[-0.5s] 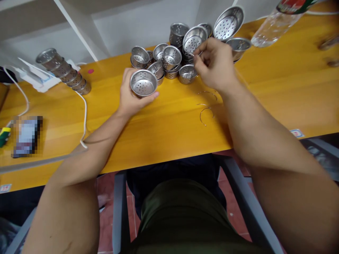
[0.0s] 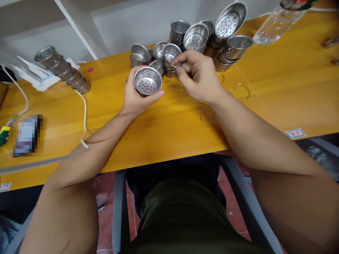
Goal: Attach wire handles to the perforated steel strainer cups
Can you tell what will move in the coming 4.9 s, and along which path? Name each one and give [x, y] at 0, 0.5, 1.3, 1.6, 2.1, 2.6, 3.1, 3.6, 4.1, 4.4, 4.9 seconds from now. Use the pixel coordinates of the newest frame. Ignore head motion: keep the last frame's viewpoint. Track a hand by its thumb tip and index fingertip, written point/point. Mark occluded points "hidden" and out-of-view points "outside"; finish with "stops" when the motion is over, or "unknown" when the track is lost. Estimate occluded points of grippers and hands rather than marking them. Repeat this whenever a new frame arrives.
perforated steel strainer cup: [148, 82] [156, 83] [162, 90] [162, 90] [160, 93] [155, 93] stops
curved wire handle: [176, 67] [178, 67] [170, 78] [168, 80] [161, 85] [160, 90] stops
left hand: [164, 92]/[147, 70] [165, 101]/[154, 70] [167, 111]/[162, 80] [169, 108]/[161, 79] [174, 110]/[165, 84] [168, 101]/[161, 90] [165, 106]/[159, 92] [164, 105]/[159, 92] [164, 106]/[160, 91] [162, 107]/[159, 91] [161, 105]/[157, 90]
right hand: [166, 73]/[171, 71] [168, 69]/[175, 68] [159, 86]/[168, 83] [157, 85]/[166, 83] [152, 86]/[160, 87] [159, 101]/[164, 93] [159, 98]/[163, 92] [157, 99]/[162, 93] [153, 100]/[163, 93] [155, 101]/[164, 94] [157, 99]/[162, 94]

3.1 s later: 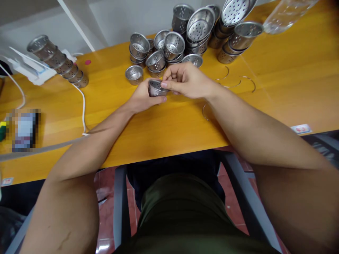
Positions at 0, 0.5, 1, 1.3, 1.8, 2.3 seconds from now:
right hand: [159, 91]/[163, 86] [157, 92]/[163, 86] [152, 93]/[164, 86] [155, 94]/[164, 87] [157, 92]/[163, 88] [152, 95]/[163, 87]

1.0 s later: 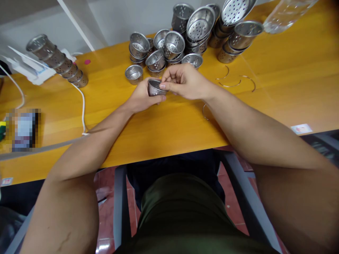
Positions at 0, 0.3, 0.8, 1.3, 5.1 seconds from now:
perforated steel strainer cup: [156, 87] [156, 87] [155, 87] [156, 87] [120, 61]
right hand: [152, 93]/[164, 86] [155, 94]/[164, 87] [157, 92]/[162, 88] [152, 95]/[163, 87] [159, 85]/[158, 76]

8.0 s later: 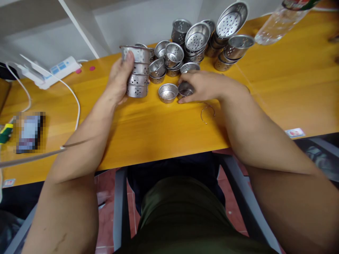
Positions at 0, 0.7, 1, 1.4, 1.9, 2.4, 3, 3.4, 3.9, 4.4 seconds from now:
stack of steel strainer cups: [137, 72] [158, 91] [158, 92] [142, 71] [86, 71] [90, 73] [93, 75] stops
perforated steel strainer cup: [185, 88] [179, 93] [175, 95] [168, 101] stops
perforated steel strainer cup: [136, 54] [171, 82] [172, 83] [194, 62] [197, 62] [189, 62] [167, 78] [167, 79] [198, 73] [188, 88]
perforated steel strainer cup: [138, 68] [161, 88] [162, 89] [179, 68] [187, 65] [178, 68] [160, 84] [157, 85] [149, 76] [147, 74]
left hand: [131, 63]/[143, 61] [162, 108]/[162, 79] [160, 107]/[158, 90] [152, 92]/[146, 66] [114, 87]/[104, 59] [115, 81]/[105, 43] [166, 97]/[163, 75] [168, 100]/[162, 77] [158, 89]/[145, 64] [156, 86]/[141, 60]
right hand: [178, 103]/[176, 87] [154, 90]/[151, 73] [155, 91]/[154, 76] [179, 61]/[169, 47] [174, 57]/[169, 47] [180, 48]/[174, 49] [150, 81]/[149, 65] [150, 87]/[149, 70] [184, 87]/[179, 72] [180, 102]/[176, 88]

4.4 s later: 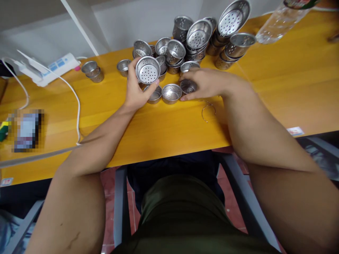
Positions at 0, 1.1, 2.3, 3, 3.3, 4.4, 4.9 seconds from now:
perforated steel strainer cup: [148, 71] [148, 71] [150, 77] [156, 79] [159, 81] [156, 82] [156, 80]
curved wire handle: hidden [208, 92] [168, 66] [166, 70] [166, 72] [166, 91] [163, 87]
left hand: [156, 84]/[142, 58] [156, 86]/[143, 56] [165, 89]/[149, 63] [166, 94]/[156, 65] [168, 99]/[159, 66] [165, 98]/[158, 69] [164, 91]/[157, 67]
right hand: [180, 101]/[176, 87] [203, 94]/[212, 86] [162, 63]/[156, 62] [159, 75]/[158, 73] [156, 76]/[160, 75] [161, 98]/[166, 87] [157, 93]/[163, 86]

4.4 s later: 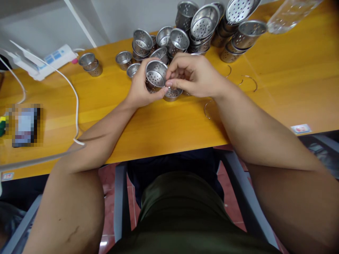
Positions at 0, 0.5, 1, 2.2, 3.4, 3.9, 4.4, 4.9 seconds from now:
perforated steel strainer cup: [153, 90] [153, 90] [153, 90] [153, 90] [153, 90] [153, 88] [152, 74] [152, 68]
perforated steel strainer cup: [156, 75] [156, 73] [157, 74] [119, 51] [132, 64] stops
curved wire handle: hidden hidden hidden hidden [215, 101] [210, 89] [208, 86] [195, 52]
left hand: [166, 93]/[159, 61] [165, 86]/[158, 59] [164, 87]/[159, 61] [125, 62]/[117, 52] [153, 97]/[163, 76] [162, 100]/[162, 72] [161, 87]/[152, 51] [161, 80]/[151, 45]
right hand: [161, 92]/[167, 81] [158, 86]/[164, 80] [157, 90]/[165, 82] [175, 63]/[172, 51] [193, 88]/[196, 80] [204, 87]/[210, 80] [202, 80]/[211, 81] [185, 57]/[195, 44]

